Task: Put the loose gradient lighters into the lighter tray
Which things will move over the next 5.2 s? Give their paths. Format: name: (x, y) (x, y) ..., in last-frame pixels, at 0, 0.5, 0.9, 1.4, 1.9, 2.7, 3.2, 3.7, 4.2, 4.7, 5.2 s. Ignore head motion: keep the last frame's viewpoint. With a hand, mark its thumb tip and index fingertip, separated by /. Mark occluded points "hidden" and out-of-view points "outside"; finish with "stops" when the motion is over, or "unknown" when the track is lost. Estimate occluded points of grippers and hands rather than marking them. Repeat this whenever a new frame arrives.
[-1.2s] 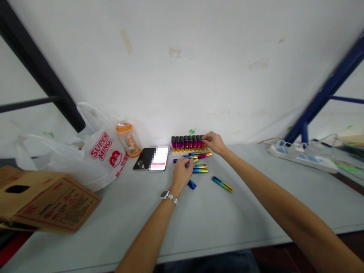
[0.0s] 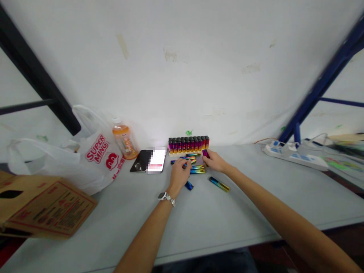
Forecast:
pink-yellow gradient lighter: (206, 155) (213, 161) (212, 162) (215, 161) (212, 162) (212, 159) (207, 145) stops
right hand: (202, 157)/(203, 157) (213, 151)/(210, 163) (212, 154)/(210, 164) (219, 149)/(211, 162) (212, 155)/(211, 165) (210, 150)/(208, 154) (207, 145)/(206, 141) stops

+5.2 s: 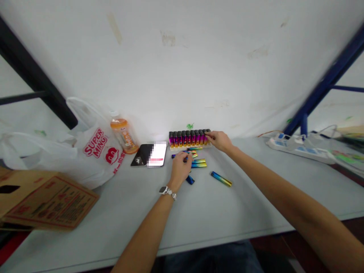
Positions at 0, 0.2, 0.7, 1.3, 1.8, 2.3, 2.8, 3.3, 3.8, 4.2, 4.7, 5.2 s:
blue-yellow gradient lighter: (221, 179) (221, 179) (216, 176) (211, 161) (207, 153) (209, 156) (210, 156) (210, 156) (210, 156) (209, 157) (210, 154) (213, 138)
left hand: (190, 154)/(192, 162) (172, 146)/(179, 152) (176, 149)/(187, 154) (194, 154)/(198, 159) (195, 154)/(197, 158) (195, 155)/(197, 161) stops
right hand: (207, 137)/(205, 134) (207, 144)/(208, 134) (207, 165)/(212, 168) (210, 139)/(209, 147) (204, 154)/(209, 158) (203, 157)/(203, 157) (205, 152)/(206, 163) (205, 153)/(206, 162) (205, 152)/(204, 162) (205, 154)/(204, 163) (206, 150)/(205, 149) (212, 139)/(211, 136)

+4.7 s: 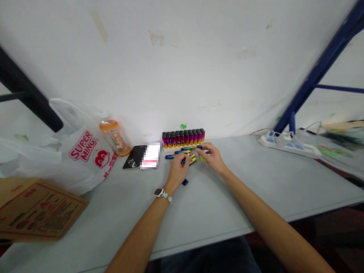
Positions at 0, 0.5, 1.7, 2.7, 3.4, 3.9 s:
blue-yellow gradient lighter: (201, 154) (205, 138) stops
blue-yellow gradient lighter: (188, 149) (188, 149) (188, 149) (187, 149) (203, 156) (205, 156)
left hand: (189, 157)/(191, 162) (189, 157)/(191, 163) (182, 154)/(184, 159) (181, 154)/(184, 159) (183, 154)/(186, 159) (185, 155)/(188, 160)
right hand: (198, 149)/(198, 149) (205, 138)/(203, 135) (204, 143)/(202, 131) (190, 152)/(191, 149) (201, 144)/(201, 152) (204, 147)/(203, 155)

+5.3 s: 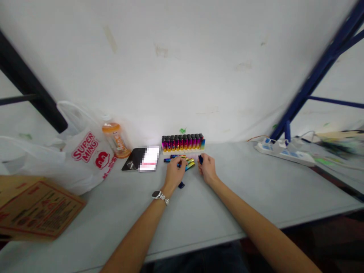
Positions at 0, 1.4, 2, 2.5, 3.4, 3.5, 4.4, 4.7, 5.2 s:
blue-yellow gradient lighter: (201, 160) (197, 143) stops
blue-yellow gradient lighter: (189, 166) (189, 166) (189, 166) (189, 166) (189, 166) (190, 167) (193, 159) stops
left hand: (185, 160)/(187, 166) (184, 160)/(186, 166) (165, 156)/(175, 157) (171, 157)/(180, 160) (176, 158)/(183, 158) (180, 158)/(185, 155) (162, 155)/(176, 156) (165, 155)/(179, 161) (166, 155)/(180, 161)
right hand: (201, 154)/(199, 161) (197, 143)/(197, 141) (199, 140)/(198, 138) (197, 142)/(195, 141) (197, 157)/(191, 152) (194, 171)/(188, 166) (192, 149)/(188, 162) (193, 151)/(191, 163) (193, 152)/(191, 164)

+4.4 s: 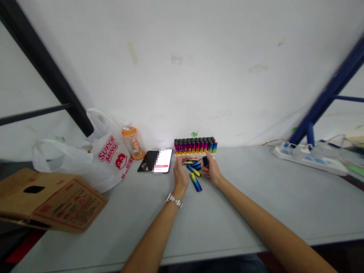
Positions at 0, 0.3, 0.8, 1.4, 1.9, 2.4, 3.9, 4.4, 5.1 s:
blue-yellow gradient lighter: (206, 162) (205, 164) (206, 164) (205, 165) (206, 164) (206, 152) (201, 147) stops
blue-yellow gradient lighter: (197, 163) (197, 163) (197, 163) (197, 163) (197, 163) (197, 163) (197, 163) (197, 168) (207, 162)
left hand: (176, 157)/(189, 158) (180, 157)/(193, 163) (180, 157)/(193, 164) (181, 158)/(193, 165) (183, 157)/(195, 165) (187, 158)/(197, 167) (186, 157)/(196, 167) (178, 156)/(189, 163) (186, 157)/(194, 165)
right hand: (205, 151)/(201, 164) (205, 154)/(204, 166) (206, 155)/(204, 167) (206, 157)/(204, 168) (207, 154)/(200, 162) (204, 148)/(205, 147) (201, 145)/(200, 146) (205, 166)/(198, 162) (205, 154)/(203, 160)

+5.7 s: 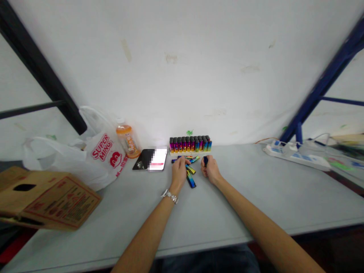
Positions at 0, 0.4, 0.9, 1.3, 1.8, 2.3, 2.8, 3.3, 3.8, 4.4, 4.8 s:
blue-yellow gradient lighter: (205, 162) (205, 162) (205, 162) (204, 162) (202, 146) (202, 144) (204, 146) (204, 146) (206, 163) (210, 162) (205, 145)
right hand: (206, 155)/(204, 164) (206, 154)/(203, 164) (206, 154)/(203, 163) (201, 155)/(201, 159) (202, 146)/(201, 144) (202, 143)/(201, 142) (205, 145)/(203, 146) (207, 143)/(202, 147) (208, 159)/(209, 155) (208, 164)/(210, 162) (207, 147)/(204, 144)

